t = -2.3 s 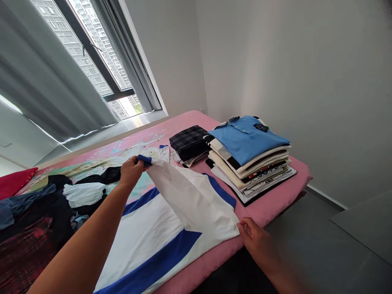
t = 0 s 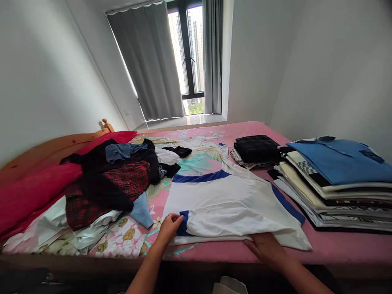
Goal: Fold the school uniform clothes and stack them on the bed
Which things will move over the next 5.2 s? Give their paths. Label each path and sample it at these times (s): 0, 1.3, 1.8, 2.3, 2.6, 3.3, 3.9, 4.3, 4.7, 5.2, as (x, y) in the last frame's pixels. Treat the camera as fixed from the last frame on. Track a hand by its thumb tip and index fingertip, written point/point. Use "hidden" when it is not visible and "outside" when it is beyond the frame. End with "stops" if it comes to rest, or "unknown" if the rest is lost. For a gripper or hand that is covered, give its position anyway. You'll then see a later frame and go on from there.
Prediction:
right hand: (247, 241)/(243, 230) (248, 241)/(243, 229) (248, 241)/(246, 228) (253, 246)/(249, 235) (251, 243)/(249, 228) (262, 249)/(259, 231) (287, 241)/(277, 229) (289, 235)/(279, 226) (289, 234)/(281, 230) (301, 235)/(292, 224)

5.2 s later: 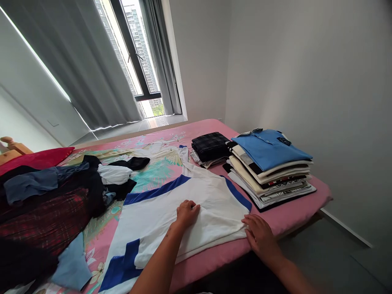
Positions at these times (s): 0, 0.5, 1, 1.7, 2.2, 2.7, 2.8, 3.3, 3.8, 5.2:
left hand: (198, 205)/(197, 209) (198, 204)/(196, 207) (193, 225)/(199, 216) (184, 248)/(177, 225) (160, 260)/(154, 237) (171, 251)/(169, 232) (173, 253)/(168, 233) (172, 249)/(169, 231) (215, 232)/(217, 217) (154, 256)/(150, 237)
right hand: (249, 230)/(242, 222) (247, 223)/(242, 220) (215, 233)/(206, 224) (194, 237)/(193, 219) (195, 238)/(194, 220) (172, 248)/(172, 229) (174, 251)/(175, 229) (234, 226)/(230, 217) (239, 253)/(230, 235) (198, 233)/(194, 218)

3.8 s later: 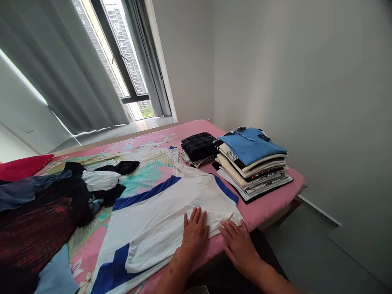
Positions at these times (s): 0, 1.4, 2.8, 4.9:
white long-sleeved uniform shirt with blue trim: (175, 217) (178, 222) (169, 208) (168, 236)
left hand: (205, 228)/(207, 214) (145, 258)/(142, 240) (123, 205)/(127, 202) (100, 268)/(111, 255)
right hand: (227, 244)/(219, 228) (189, 230)/(185, 216) (172, 199)/(167, 195) (208, 197)/(209, 195)

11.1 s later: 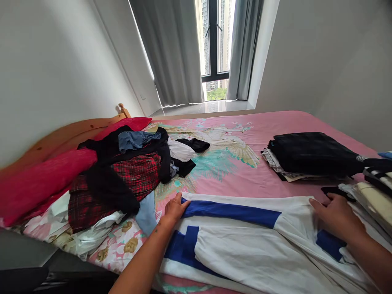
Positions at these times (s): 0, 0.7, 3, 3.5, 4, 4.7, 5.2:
white long-sleeved uniform shirt with blue trim: (251, 243) (252, 243) (251, 229) (248, 226) (254, 230) (257, 236) (254, 240)
left hand: (189, 201)/(184, 196) (195, 206)/(192, 194) unknown

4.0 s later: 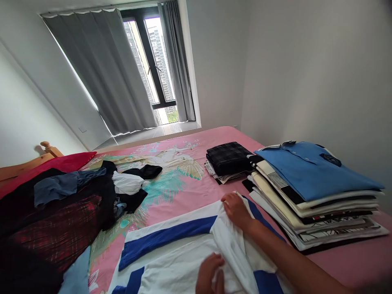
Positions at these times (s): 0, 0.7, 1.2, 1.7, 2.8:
white long-sleeved uniform shirt with blue trim: (196, 249) (202, 253) (195, 260) (195, 263) (197, 266)
left hand: (217, 259)/(219, 251) (199, 231)/(193, 217) outside outside outside
right hand: (225, 204)/(222, 202) (237, 207)/(235, 199) (236, 221)/(230, 209) stops

